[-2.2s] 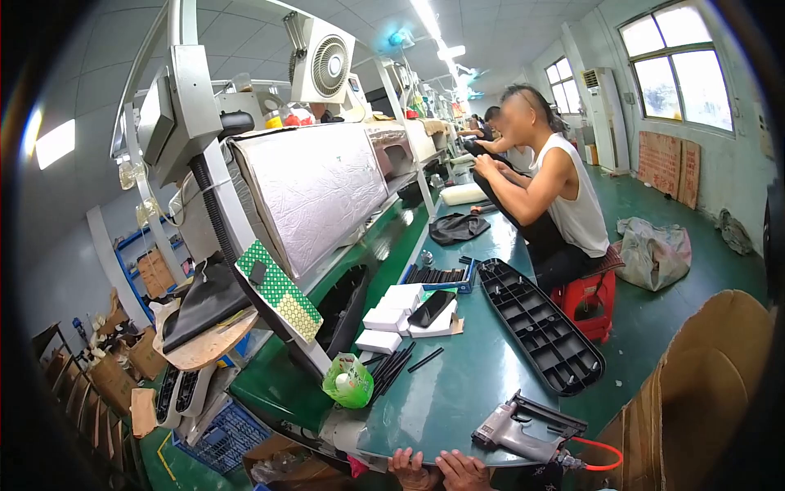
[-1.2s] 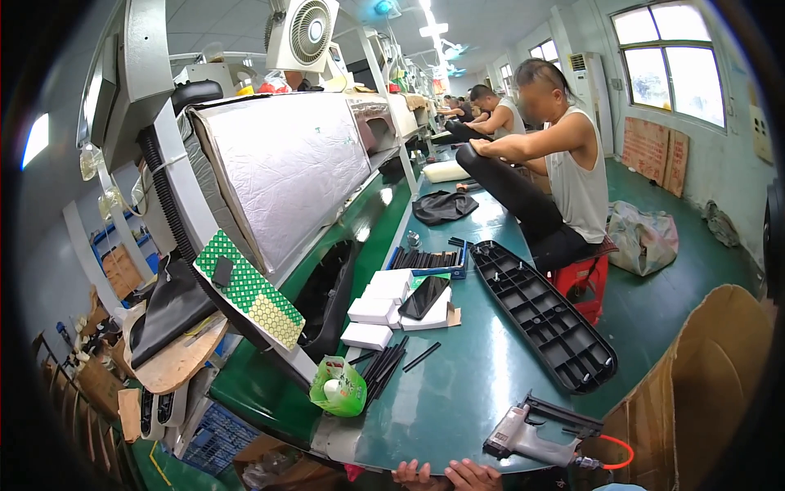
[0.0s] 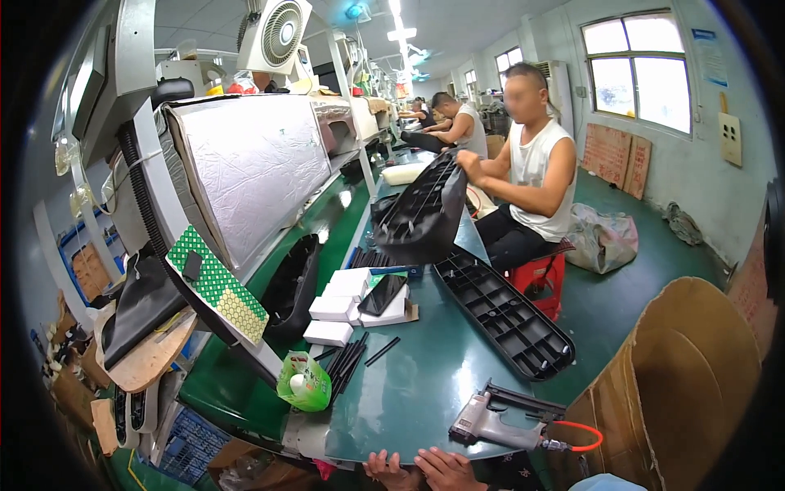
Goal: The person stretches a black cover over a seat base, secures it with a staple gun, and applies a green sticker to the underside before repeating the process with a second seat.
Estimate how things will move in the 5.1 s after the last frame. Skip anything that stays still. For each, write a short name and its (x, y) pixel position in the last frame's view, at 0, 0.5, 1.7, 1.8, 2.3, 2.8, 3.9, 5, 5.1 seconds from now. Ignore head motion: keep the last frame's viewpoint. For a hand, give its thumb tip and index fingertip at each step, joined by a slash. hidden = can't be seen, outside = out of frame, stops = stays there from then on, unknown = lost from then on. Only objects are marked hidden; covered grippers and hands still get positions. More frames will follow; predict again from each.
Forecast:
black covered seat with ribbed plastic base: (423, 211) (423, 211) (423, 275) (422, 285) (397, 440) (340, 472) (351, 466) outside outside
left hand: (415, 460)/(395, 452) (415, 466)/(399, 455) (421, 458)/(409, 450) (416, 459)/(404, 449) outside/(387, 465) outside (334, 480)/(379, 447) (365, 477)/(410, 490) (401, 478)/(430, 488)
right hand: (431, 475)/(419, 459) (506, 417)/(497, 410) (444, 245)/(450, 251) (441, 250)/(443, 253) (442, 392)/(432, 373) (366, 435)/(371, 378) outside/(376, 477) outside outside

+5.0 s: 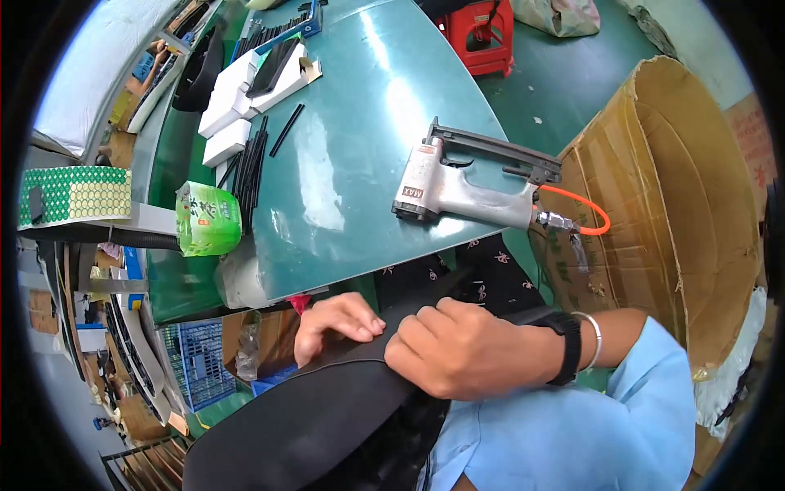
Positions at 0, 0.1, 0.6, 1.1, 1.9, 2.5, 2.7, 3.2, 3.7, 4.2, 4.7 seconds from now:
black covered seat with ribbed plastic base: (337, 405) (337, 407) (327, 398) (320, 388) (346, 399) (329, 440) (339, 433) (318, 413) (300, 438) (297, 442) (277, 470)
left hand: (291, 336)/(363, 332) (338, 322)/(390, 322) (358, 313)/(430, 303) (368, 329)/(385, 343) (364, 323)/(385, 340) (373, 365)/(397, 352) (378, 353)/(394, 339) (331, 335)/(371, 352) (364, 334)/(389, 358) (297, 365)/(363, 375) (295, 386)/(350, 400)
right hand: (419, 355)/(425, 346) (424, 362)/(430, 351) (436, 371)/(442, 358) (420, 359)/(424, 354) (430, 353)/(436, 346) (359, 387)/(378, 369) (411, 382)/(424, 367) (395, 402)/(402, 396) (348, 394)/(363, 385) (370, 436)/(372, 434) (304, 443)/(310, 436)

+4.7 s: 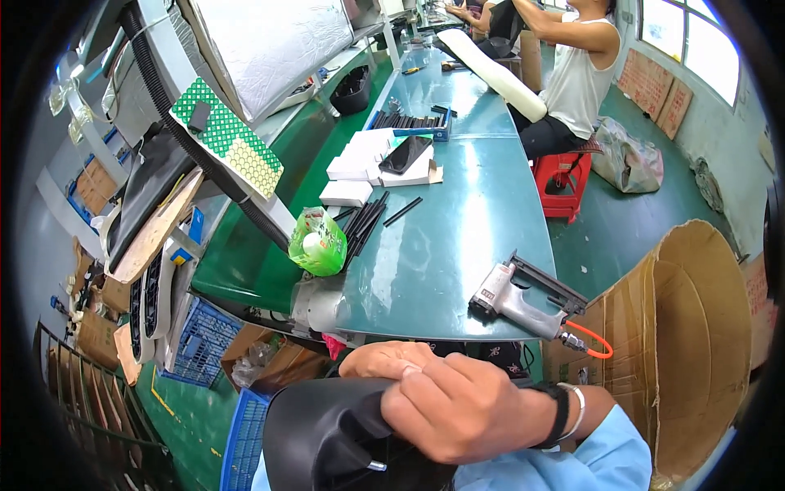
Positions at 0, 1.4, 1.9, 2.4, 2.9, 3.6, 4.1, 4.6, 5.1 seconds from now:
black covered seat with ribbed plastic base: (343, 430) (327, 455) (344, 431) (355, 359) (398, 392) (425, 250) (426, 245) (443, 276) (438, 268)
left hand: (395, 373)/(413, 403) (295, 434)/(380, 444) (292, 436)/(317, 408) (358, 236)/(365, 254) (413, 351)/(431, 335) (466, 106)/(443, 130) (462, 148)/(449, 143) (477, 207)/(459, 187) (465, 208)/(442, 187)
right hand: (410, 398)/(427, 389) (395, 458)/(394, 446) (401, 488)/(389, 469) (420, 400)/(396, 401) (465, 406)/(415, 397) (493, 150)/(467, 156) (481, 175)/(477, 196) (499, 192)/(469, 215) (482, 221)/(498, 275)

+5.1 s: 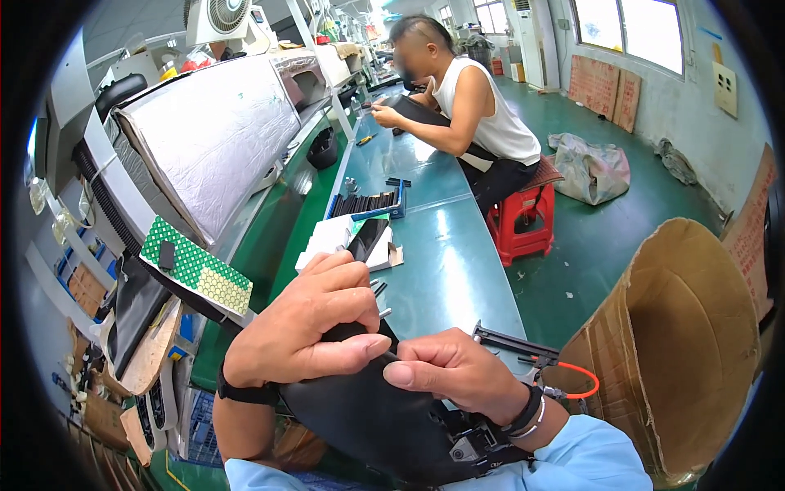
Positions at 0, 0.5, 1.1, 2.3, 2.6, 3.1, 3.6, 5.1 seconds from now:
black covered seat with ribbed plastic base: (365, 403) (357, 390) (352, 412) (365, 412) (363, 406) (357, 379) (352, 377) (359, 356)
left hand: (380, 353)/(362, 333) (354, 355)/(350, 337) (351, 351)/(325, 349) unknown
right hand: (394, 364)/(424, 392) (386, 343)/(414, 372) (363, 416)/(367, 392) (379, 400)/(405, 400) (393, 384)/(424, 404) (378, 347)/(399, 376) (382, 401)/(398, 407) (392, 350)/(407, 374)

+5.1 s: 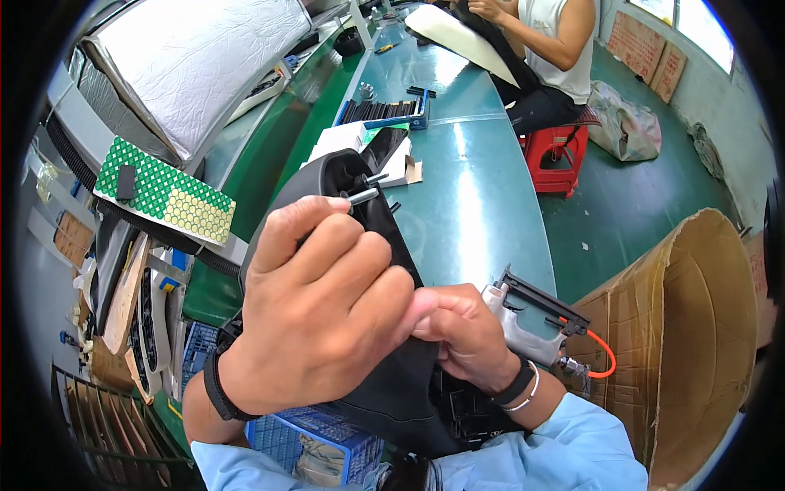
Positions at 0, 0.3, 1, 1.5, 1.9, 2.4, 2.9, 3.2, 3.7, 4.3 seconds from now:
black covered seat with ribbed plastic base: (362, 319) (357, 297) (354, 308) (350, 309) (361, 280) (379, 284) (363, 280) (366, 278) (374, 282) (378, 293)
left hand: (414, 304)/(376, 298) (437, 346)/(412, 343) (431, 334)/(404, 339) (431, 327)/(404, 337) (463, 351)/(447, 338) (457, 340)/(452, 331) (452, 346)/(432, 345) (460, 334)/(441, 334) (479, 371)/(457, 365) (463, 381)/(435, 375)
right hand: (409, 311)/(425, 343) (408, 299)/(409, 330) (424, 366)/(420, 367) (444, 367)/(469, 382) (446, 312)/(458, 339) (474, 352)/(464, 355) (466, 376)/(498, 372) (466, 362)/(472, 356) (460, 350)/(464, 341) (448, 350)/(441, 370)

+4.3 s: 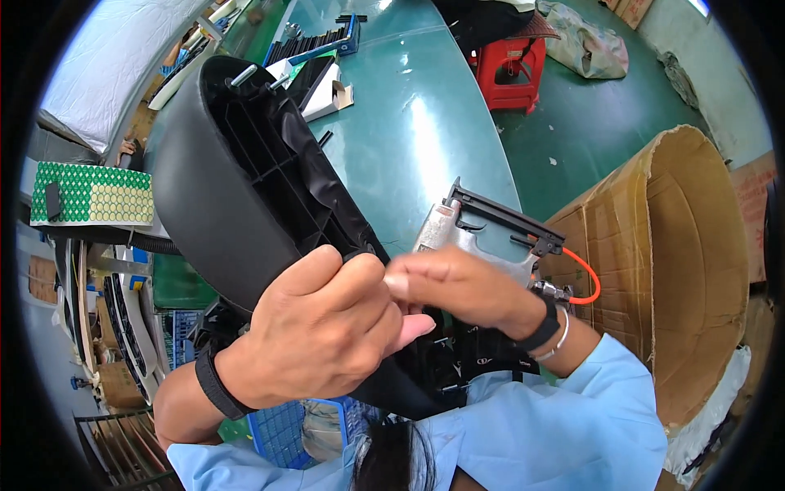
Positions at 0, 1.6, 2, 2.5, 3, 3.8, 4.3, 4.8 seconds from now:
black covered seat with ribbed plastic base: (288, 233) (301, 258) (355, 254) (336, 256) (342, 251) (314, 256) (316, 250) (312, 288)
left hand: (410, 328)/(370, 326) (456, 312)/(405, 317) (492, 306)/(451, 304) (468, 338)/(438, 337) (469, 319)/(430, 327) (451, 331)/(414, 338) (466, 333)/(422, 343) (349, 374)/(277, 359)
right hand: (386, 291)/(385, 315) (402, 334)/(388, 341) (437, 312)/(415, 315) (445, 313)/(426, 312) (445, 338)/(429, 330) (433, 331)/(430, 325) (434, 357)/(429, 343) (399, 361)/(403, 346)

